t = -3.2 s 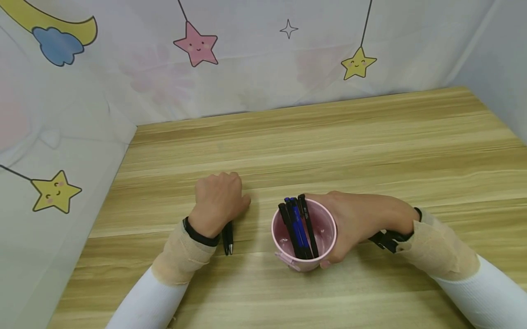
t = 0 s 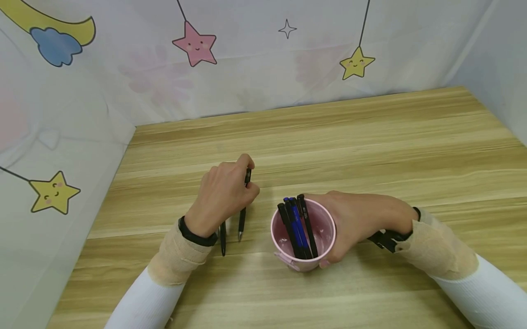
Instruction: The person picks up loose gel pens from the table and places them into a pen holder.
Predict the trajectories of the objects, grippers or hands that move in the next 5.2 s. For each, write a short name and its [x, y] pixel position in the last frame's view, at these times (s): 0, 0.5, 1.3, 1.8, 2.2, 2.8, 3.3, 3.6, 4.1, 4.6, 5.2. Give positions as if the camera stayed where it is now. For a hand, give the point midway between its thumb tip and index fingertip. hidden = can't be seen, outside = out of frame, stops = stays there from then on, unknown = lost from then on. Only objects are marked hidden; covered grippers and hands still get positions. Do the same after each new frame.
black gel pen with silver tip: [245, 206] [246, 203] [248, 198] [251, 194] [251, 192] [254, 187] [254, 182] [252, 182] [249, 183] [249, 182] [253, 180]
left hand: [244, 176] [246, 172] [247, 168] [247, 164] [247, 161] [246, 156] [243, 151] [241, 150] stops

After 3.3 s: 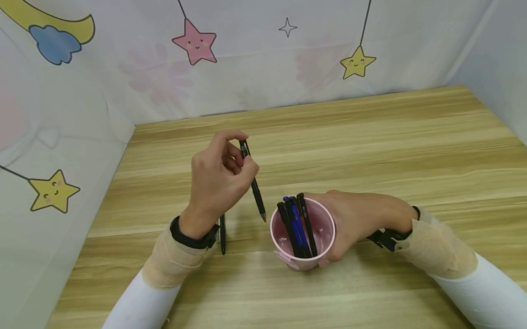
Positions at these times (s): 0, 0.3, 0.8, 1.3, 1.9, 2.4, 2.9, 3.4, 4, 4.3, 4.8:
black gel pen with silver tip: [254, 182] [253, 181] [250, 181] [250, 180] [254, 179] [261, 185] [269, 193] [273, 197] [276, 206] [296, 247] [296, 247]
left hand: [243, 150] [241, 149] [234, 147] [234, 145] [237, 148] [243, 155] [252, 161] [260, 167] [262, 174] stops

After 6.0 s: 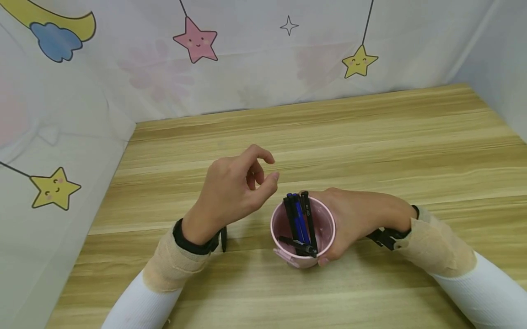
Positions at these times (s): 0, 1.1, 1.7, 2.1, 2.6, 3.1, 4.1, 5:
left hand: [268, 170] [259, 170] [253, 174] [249, 178] [243, 184] [240, 188] [225, 191] [219, 194]

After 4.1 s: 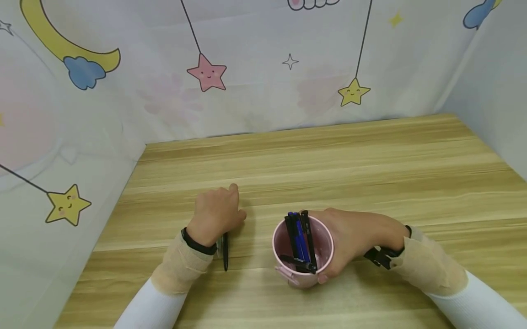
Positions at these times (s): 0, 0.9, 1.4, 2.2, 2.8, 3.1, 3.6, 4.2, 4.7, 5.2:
all-black gel pen: [226, 240] [227, 238] [232, 233] [241, 227] [245, 222] [246, 220] [249, 215] [252, 209] [254, 206] [256, 204]
left hand: [230, 207] [225, 210] [229, 207] [241, 196] [246, 191] [247, 189] [249, 184] [249, 177] [250, 174] [250, 171]

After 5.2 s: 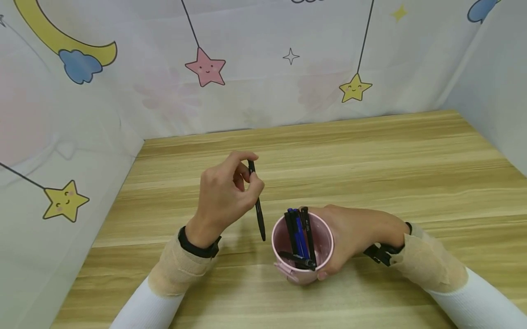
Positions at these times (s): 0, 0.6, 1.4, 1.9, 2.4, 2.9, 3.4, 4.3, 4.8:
all-black gel pen: [257, 201] [256, 200] [255, 199] [260, 198] [272, 201] [280, 205] [286, 212] [322, 244] [322, 244]
left hand: [250, 168] [246, 166] [240, 164] [241, 165] [252, 171] [262, 177] [271, 183] [274, 185] [271, 182]

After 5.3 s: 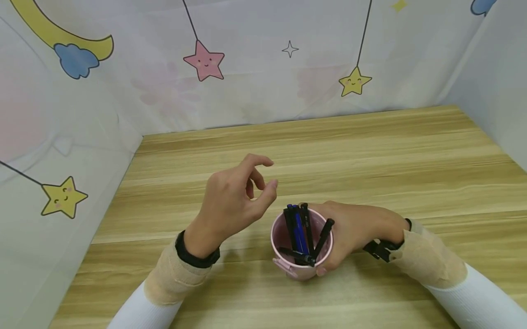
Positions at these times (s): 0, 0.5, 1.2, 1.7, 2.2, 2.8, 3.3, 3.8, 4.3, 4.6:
left hand: [268, 174] [264, 173] [259, 172] [256, 174] [251, 178] [241, 187] [233, 189] [221, 196] stops

